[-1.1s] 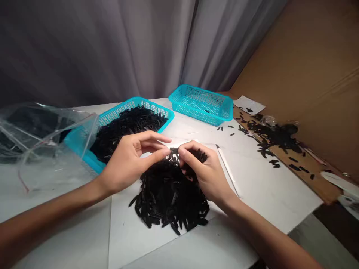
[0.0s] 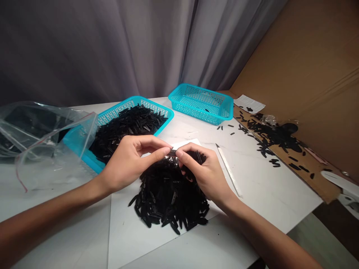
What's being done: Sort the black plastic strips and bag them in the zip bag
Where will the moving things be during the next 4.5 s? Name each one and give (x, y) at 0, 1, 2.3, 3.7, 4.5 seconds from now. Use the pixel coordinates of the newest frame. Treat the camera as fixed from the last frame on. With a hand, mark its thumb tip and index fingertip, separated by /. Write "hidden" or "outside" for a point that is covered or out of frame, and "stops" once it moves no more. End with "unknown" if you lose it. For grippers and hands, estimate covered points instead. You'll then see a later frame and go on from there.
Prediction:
handful of black plastic strips: (193, 164) (193, 167) (192, 168) (193, 169) (186, 180)
left hand: (172, 150)/(174, 152) (174, 150)/(174, 154) (168, 149)/(169, 149) (176, 161)/(173, 161) (177, 177)/(182, 175)
right hand: (176, 149)/(177, 161) (176, 151)/(179, 160) (178, 145)/(174, 162) (174, 152)/(179, 164) (171, 147)/(165, 172)

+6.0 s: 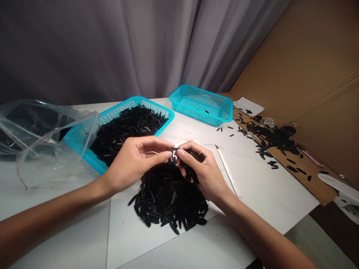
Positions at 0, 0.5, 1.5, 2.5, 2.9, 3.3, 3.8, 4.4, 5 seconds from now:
left hand: (175, 153)/(176, 147) (174, 155)/(174, 148) (172, 152)/(175, 146) (174, 152)/(174, 148) (173, 148)/(174, 144) (172, 150)/(174, 144) (171, 158)/(180, 157) (167, 170)/(182, 177) (178, 156)/(174, 156)
right hand: (176, 149)/(178, 157) (172, 154)/(173, 163) (172, 152)/(175, 160) (171, 153)/(170, 168) (173, 152)/(171, 167) (172, 152)/(169, 167) (176, 150)/(176, 167) (175, 157)/(178, 166) (178, 149)/(178, 158)

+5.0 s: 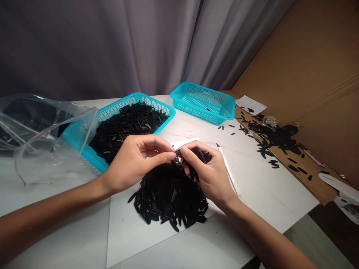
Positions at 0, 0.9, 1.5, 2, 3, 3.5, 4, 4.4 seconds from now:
handful of black plastic strips: (196, 163) (194, 165) (194, 165) (193, 163) (191, 168) (189, 167) (193, 164) (194, 165)
left hand: (179, 154)/(176, 154) (177, 153)/(175, 148) (177, 152)/(175, 148) (175, 150)/(173, 149) (166, 141)/(166, 143) (183, 171)/(178, 157) (183, 164)/(174, 142) (177, 153)/(167, 139)
right hand: (180, 146)/(179, 156) (180, 145)/(180, 157) (178, 146)/(181, 158) (173, 151)/(176, 157) (172, 155)/(173, 161) (174, 150)/(174, 158) (174, 150)/(180, 157) (180, 144)/(180, 153)

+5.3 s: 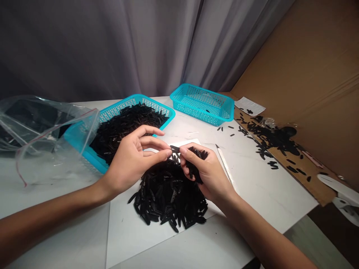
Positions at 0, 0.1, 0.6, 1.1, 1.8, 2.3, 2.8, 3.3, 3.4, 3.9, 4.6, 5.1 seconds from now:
small stack of black plastic strips: (175, 149) (175, 149) (174, 153) (171, 153) (175, 154) (177, 156) (176, 151) stops
left hand: (174, 151)/(163, 136) (174, 151)/(164, 137) (175, 150)/(173, 145) (175, 151)/(172, 148) (168, 190)/(169, 193) (181, 159)/(175, 161) (176, 153)/(175, 152) (175, 152)/(176, 151) (176, 151)/(176, 152) (176, 155)/(176, 154) (179, 154)/(176, 151) (178, 154)/(176, 151)
right hand: (180, 146)/(181, 157) (178, 147)/(181, 159) (175, 151)/(177, 160) (171, 154)/(173, 163) (173, 161)/(180, 172) (178, 150)/(180, 161) (179, 147)/(181, 158) stops

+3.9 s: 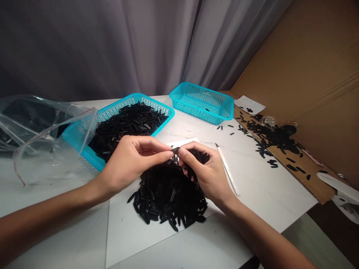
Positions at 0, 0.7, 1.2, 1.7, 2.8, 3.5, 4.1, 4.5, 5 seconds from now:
handful of black plastic strips: (194, 163) (194, 164) (192, 166) (192, 166) (193, 167) (192, 165) (185, 174) (187, 170) (190, 167)
left hand: (175, 154)/(174, 153) (178, 153)/(175, 150) (177, 153)/(175, 150) (176, 150)/(177, 149) (174, 146)/(174, 151) (150, 123)/(149, 120) (169, 162)/(182, 159) (164, 155)/(178, 152) (168, 151)/(171, 141)
right hand: (177, 147)/(178, 158) (179, 146)/(179, 156) (177, 148)/(179, 157) (179, 147)/(179, 157) (180, 143)/(177, 156) (181, 141)/(173, 153) (175, 145)/(171, 177) (172, 149)/(173, 167) (175, 150)/(172, 159)

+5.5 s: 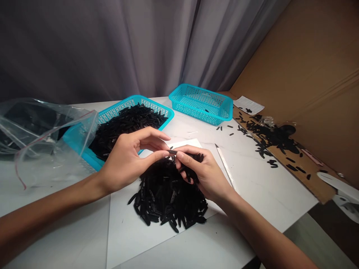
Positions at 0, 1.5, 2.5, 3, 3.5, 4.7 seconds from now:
left hand: (171, 152)/(170, 141) (162, 148)/(166, 138) (167, 159)/(171, 159) (168, 155)/(169, 155) (166, 148)/(169, 152) (169, 149)/(169, 154)
right hand: (174, 152)/(169, 157) (174, 152)/(171, 150) (169, 159)/(163, 156) (171, 154)/(171, 157) (178, 158)/(178, 150) (174, 150)/(177, 157)

